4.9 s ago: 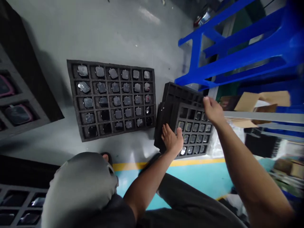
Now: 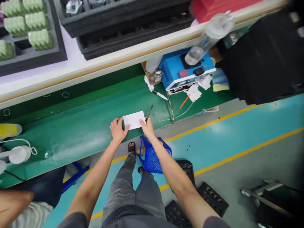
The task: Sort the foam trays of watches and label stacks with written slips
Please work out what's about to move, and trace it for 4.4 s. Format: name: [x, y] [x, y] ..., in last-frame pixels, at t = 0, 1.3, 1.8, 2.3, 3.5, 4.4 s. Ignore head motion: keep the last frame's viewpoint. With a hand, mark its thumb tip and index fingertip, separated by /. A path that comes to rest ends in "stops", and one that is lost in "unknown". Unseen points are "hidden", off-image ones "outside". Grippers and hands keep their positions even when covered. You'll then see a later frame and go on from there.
black pen: [149, 113] [136, 118] [137, 117] [137, 117] [139, 120] [138, 119]
right hand: [140, 118]/[144, 120] [127, 118]/[127, 119] stops

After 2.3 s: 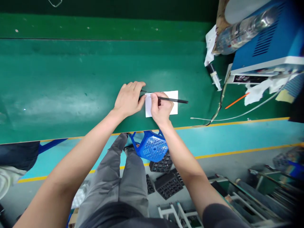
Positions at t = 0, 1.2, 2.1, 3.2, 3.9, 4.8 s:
black pen: [169, 99] [171, 105] [169, 104] [171, 104] stops

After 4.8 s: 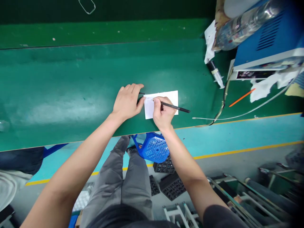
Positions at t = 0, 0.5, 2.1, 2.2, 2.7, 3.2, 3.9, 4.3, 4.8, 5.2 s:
black pen: [171, 106] [174, 108] [176, 123] [173, 120] [166, 113] [177, 113] [163, 106] [165, 105] [165, 106] [167, 107]
right hand: [158, 100]/[153, 102] [161, 102]/[156, 103] [179, 118]/[180, 117] [177, 115]/[178, 113] [172, 107]/[169, 104] [173, 105]/[163, 102] [153, 101]/[149, 102] [154, 101]/[149, 102] [155, 102]/[150, 103] [157, 102]/[151, 103]

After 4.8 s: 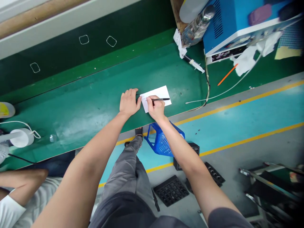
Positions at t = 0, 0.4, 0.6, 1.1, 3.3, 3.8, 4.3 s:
black foam watch tray with one empty row: [189, 154] [189, 154] [189, 154] [189, 154] [189, 154] [201, 156] [201, 159]
black pen: [158, 99] [160, 100] [161, 101] [160, 100] [181, 174] [185, 176] [190, 178]
left hand: [141, 97]/[138, 91] [141, 97]/[137, 91] [141, 97]/[137, 91] [141, 97]/[137, 91] [202, 166]/[203, 163] [197, 148]/[197, 149] [215, 162]/[216, 159]
right hand: [149, 99]/[146, 101] [150, 99]/[148, 101] [151, 98]/[148, 100] [151, 97]/[149, 99] [183, 175]/[184, 173] [192, 164]/[192, 163] [194, 180]/[195, 178]

